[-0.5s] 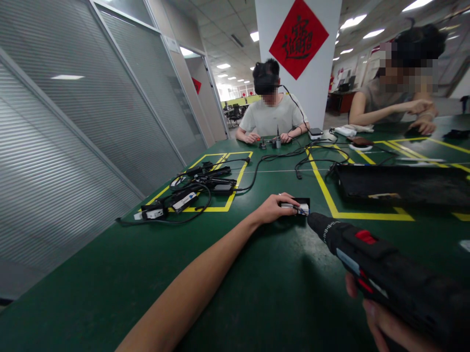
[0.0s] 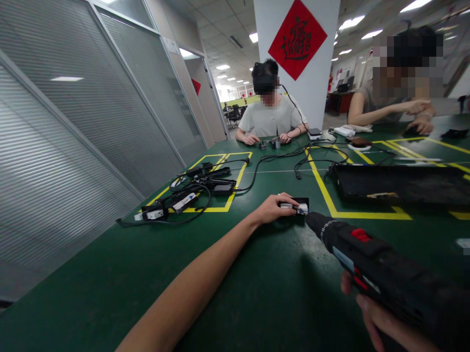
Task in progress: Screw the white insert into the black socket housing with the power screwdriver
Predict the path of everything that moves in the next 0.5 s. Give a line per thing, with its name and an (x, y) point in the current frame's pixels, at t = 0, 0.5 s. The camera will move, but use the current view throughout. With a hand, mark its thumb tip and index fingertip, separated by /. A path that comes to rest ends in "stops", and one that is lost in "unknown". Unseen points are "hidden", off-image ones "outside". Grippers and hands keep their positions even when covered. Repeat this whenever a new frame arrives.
left hand: (296, 213)/(299, 206) (296, 213)/(298, 195)

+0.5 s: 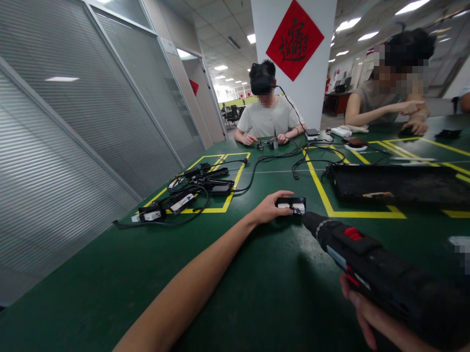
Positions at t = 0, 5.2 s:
left hand: (293, 213)/(295, 195) (296, 211)/(298, 204)

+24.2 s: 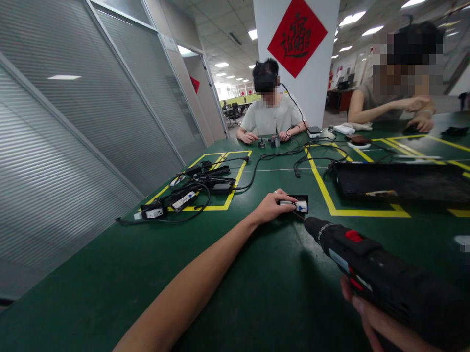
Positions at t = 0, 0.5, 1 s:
right hand: (347, 300)/(342, 300) (351, 289)/(345, 294) (348, 299)/(343, 299)

